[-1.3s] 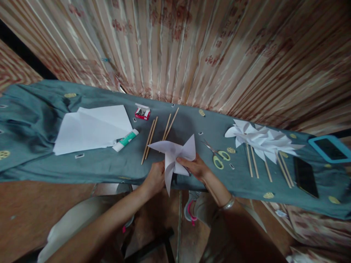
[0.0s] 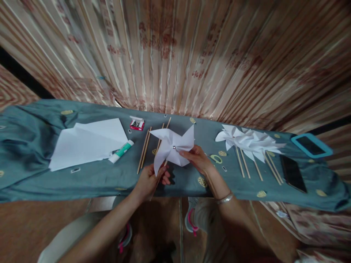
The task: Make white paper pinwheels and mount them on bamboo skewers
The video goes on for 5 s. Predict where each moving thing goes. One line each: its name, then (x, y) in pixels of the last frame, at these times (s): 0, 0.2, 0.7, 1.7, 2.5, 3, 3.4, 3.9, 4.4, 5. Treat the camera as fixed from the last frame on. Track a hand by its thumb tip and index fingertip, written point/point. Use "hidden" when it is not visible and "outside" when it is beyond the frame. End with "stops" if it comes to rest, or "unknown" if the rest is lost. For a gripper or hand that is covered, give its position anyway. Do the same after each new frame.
white paper pinwheel on bamboo skewer: (174, 148) (171, 143) (165, 134) (167, 128) (186, 147) (190, 144) (184, 140) (179, 137) (189, 147) (194, 155)
left hand: (171, 166)/(168, 171) (169, 163)/(167, 164) (162, 156)/(162, 153) (162, 160)/(163, 158) (169, 171)/(172, 171) (172, 173)/(173, 174) (171, 170)/(172, 167) (169, 168)/(171, 166) (170, 173)/(171, 175) (170, 175)/(172, 180)
right hand: (179, 153)/(177, 147) (179, 151)/(176, 143) (177, 155)/(176, 157) (175, 159)/(172, 166) (215, 144)/(213, 123) (206, 145)/(198, 129) (188, 159)/(172, 154) (219, 146)/(211, 134) (217, 145)/(211, 126) (222, 147)/(206, 134)

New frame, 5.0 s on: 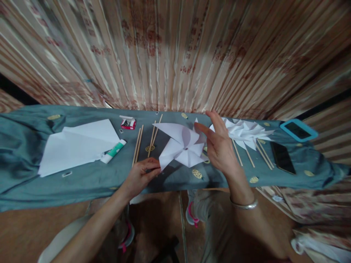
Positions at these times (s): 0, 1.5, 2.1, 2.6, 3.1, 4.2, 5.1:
white paper pinwheel on bamboo skewer: (184, 148) (157, 125) (160, 120) (172, 135) (174, 133) (178, 120) (223, 110)
left hand: (163, 170)/(165, 174) (153, 160)/(155, 156) (155, 162)/(158, 159) (156, 172)/(161, 172) (157, 172)/(162, 172) (174, 163)/(176, 163) (182, 168)/(180, 157)
right hand: (210, 138)/(193, 126) (164, 171)/(160, 169) (162, 166)/(163, 174) (204, 139)/(194, 115) (193, 147)/(179, 131) (171, 161)/(167, 158) (216, 149)/(213, 148)

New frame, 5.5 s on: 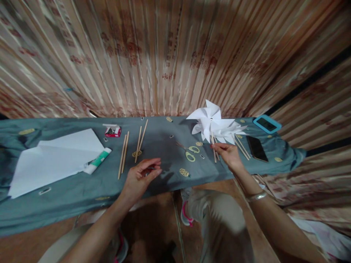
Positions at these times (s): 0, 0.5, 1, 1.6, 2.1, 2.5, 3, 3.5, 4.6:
white paper pinwheel on bamboo skewer: (211, 119) (207, 126) (205, 127) (204, 127) (203, 128) (203, 128) (204, 128) (205, 127) (201, 131)
left hand: (162, 170)/(161, 161) (161, 171)/(161, 162) (161, 172)/(161, 162) (162, 171)/(162, 161) (165, 170)/(165, 161) (164, 170)/(165, 161) (164, 170)/(164, 161) (162, 171)/(163, 162) (70, 170)/(66, 164)
right hand: (211, 145)/(211, 146) (210, 147)/(210, 147) (210, 147)/(210, 148) (209, 147)/(210, 148) (209, 153)/(210, 150) (210, 148)/(212, 151) (214, 147)/(213, 149) (215, 146)/(214, 148) (135, 159)/(133, 160)

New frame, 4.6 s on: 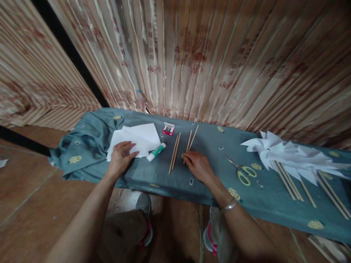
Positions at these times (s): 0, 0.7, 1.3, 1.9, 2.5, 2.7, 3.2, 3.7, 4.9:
left hand: (137, 151)/(135, 146) (140, 150)/(139, 148) (132, 146)/(134, 145) (141, 151)/(139, 149) (137, 150)/(140, 149) (134, 148)/(137, 148) (131, 149)/(134, 150) (135, 154)/(135, 148) (129, 152)/(130, 147)
right hand: (185, 158)/(182, 158) (186, 156)/(183, 156) (186, 157)/(182, 157) (186, 156)/(182, 156) (186, 156)/(182, 156) (184, 154)/(180, 152) (159, 137)/(155, 138) (154, 142)/(153, 147) (136, 154)/(136, 150)

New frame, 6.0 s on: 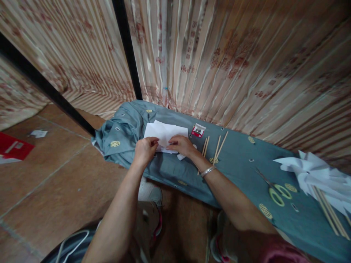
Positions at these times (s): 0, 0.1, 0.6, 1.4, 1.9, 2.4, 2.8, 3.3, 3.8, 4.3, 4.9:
white square paper sheet: (173, 136) (172, 136) (168, 137) (237, 146) (243, 154) (246, 154) (229, 171) (232, 174) stops
green and white glue stick: (182, 156) (182, 156) (182, 156) (187, 151) (181, 144) (186, 151) (190, 154) (187, 154) (178, 143) (169, 143) (167, 141)
left hand: (156, 144)/(159, 140) (156, 143)/(159, 140) (160, 147)/(161, 133) (187, 160)/(185, 150) (178, 149)/(178, 144) (188, 154)/(187, 137) (192, 158)/(194, 144) (190, 158)/(188, 141) (178, 148)/(176, 140) (172, 146)/(169, 139) (169, 144)/(166, 138)
right hand: (165, 149)/(167, 145) (166, 148)/(167, 146) (169, 136)/(169, 138) (260, 147)/(262, 149) (261, 155)/(263, 156) (253, 179)/(249, 175) (236, 194)/(229, 192) (242, 200)/(235, 185) stops

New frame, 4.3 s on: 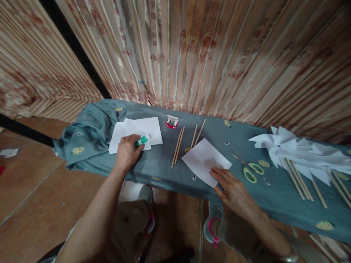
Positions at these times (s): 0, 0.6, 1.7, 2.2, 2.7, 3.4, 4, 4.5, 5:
left hand: (143, 144)/(141, 138) (140, 142)/(138, 137) (197, 184)/(208, 171) (206, 180)/(210, 178) (199, 164)/(196, 153) (209, 192)/(214, 174) (210, 195)/(213, 174) (210, 195)/(212, 174) (202, 192)/(208, 174)
right hand: (216, 185)/(209, 174) (215, 184)/(208, 174) (219, 186)/(211, 184) (228, 184)/(222, 176) (222, 167)/(218, 164) (222, 165)/(215, 159) (219, 167)/(212, 161) (218, 168)/(211, 161) (213, 171)/(207, 164)

